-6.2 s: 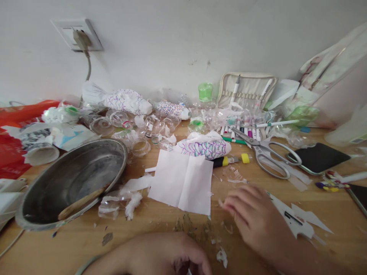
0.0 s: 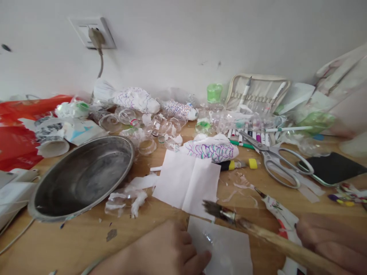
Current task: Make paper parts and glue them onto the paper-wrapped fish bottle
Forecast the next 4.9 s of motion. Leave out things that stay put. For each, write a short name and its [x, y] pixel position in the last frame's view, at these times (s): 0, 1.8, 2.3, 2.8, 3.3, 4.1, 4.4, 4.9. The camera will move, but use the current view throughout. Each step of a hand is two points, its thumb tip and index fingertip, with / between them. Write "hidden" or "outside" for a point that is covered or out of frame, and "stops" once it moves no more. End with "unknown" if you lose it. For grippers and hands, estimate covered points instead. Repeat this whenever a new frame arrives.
wooden-handled paintbrush: hidden [194, 180] [145, 174] [135, 174] stops
white tissue paper sheet: hidden [225, 267] outside [213, 268] [214, 264] [213, 265] [209, 266] [208, 268]

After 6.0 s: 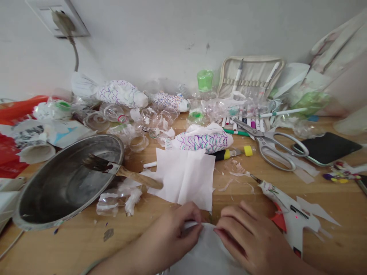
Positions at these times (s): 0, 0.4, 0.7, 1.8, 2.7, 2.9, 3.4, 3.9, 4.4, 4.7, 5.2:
white tissue paper sheet: [206, 254] [212, 247] [211, 251] [216, 249] [209, 233] [209, 233] [214, 253] [213, 250] stops
left hand: [198, 227]/[200, 229] [200, 216]/[194, 219] [198, 223]/[198, 227] [199, 220]/[194, 225] [198, 200]/[184, 205] [194, 197]/[184, 202] [199, 222]/[195, 225] [206, 223]/[193, 220] [204, 224]/[202, 222] [201, 215]/[192, 222] [200, 217]/[202, 231]
right hand: [223, 225]/[218, 233] [226, 222]/[222, 217] [225, 224]/[225, 229] [223, 219]/[217, 215] outside/[215, 271] outside [225, 224]/[220, 226] [228, 220]/[218, 223] [220, 219]/[226, 229] [223, 218]/[232, 230] [225, 218]/[233, 231]

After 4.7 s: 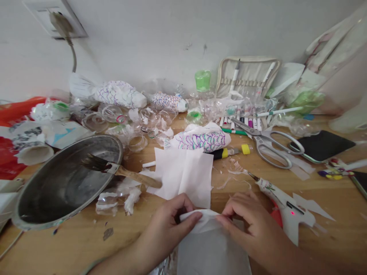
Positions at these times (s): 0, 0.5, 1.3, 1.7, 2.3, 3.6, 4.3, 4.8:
left hand: [199, 212]/[190, 220] [198, 214]/[200, 228] [203, 218]/[192, 215] [201, 216]/[190, 212] [201, 216]/[196, 218] [200, 237]/[210, 241] [201, 230]/[201, 236] [206, 229]/[200, 221]
right hand: [221, 215]/[229, 227] [223, 215]/[230, 227] [220, 216]/[223, 222] [218, 217]/[218, 220] [219, 221]/[222, 224] [217, 225]/[207, 221] [217, 227]/[216, 227] [225, 229]/[211, 226]

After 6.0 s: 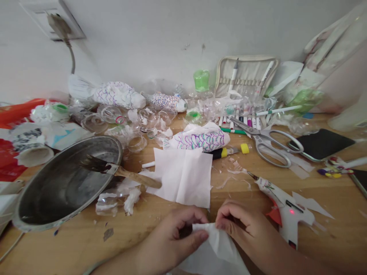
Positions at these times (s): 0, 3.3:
white tissue paper sheet: [213, 249] [169, 165]
left hand: [210, 231]/[208, 230] [165, 189]/[152, 178]

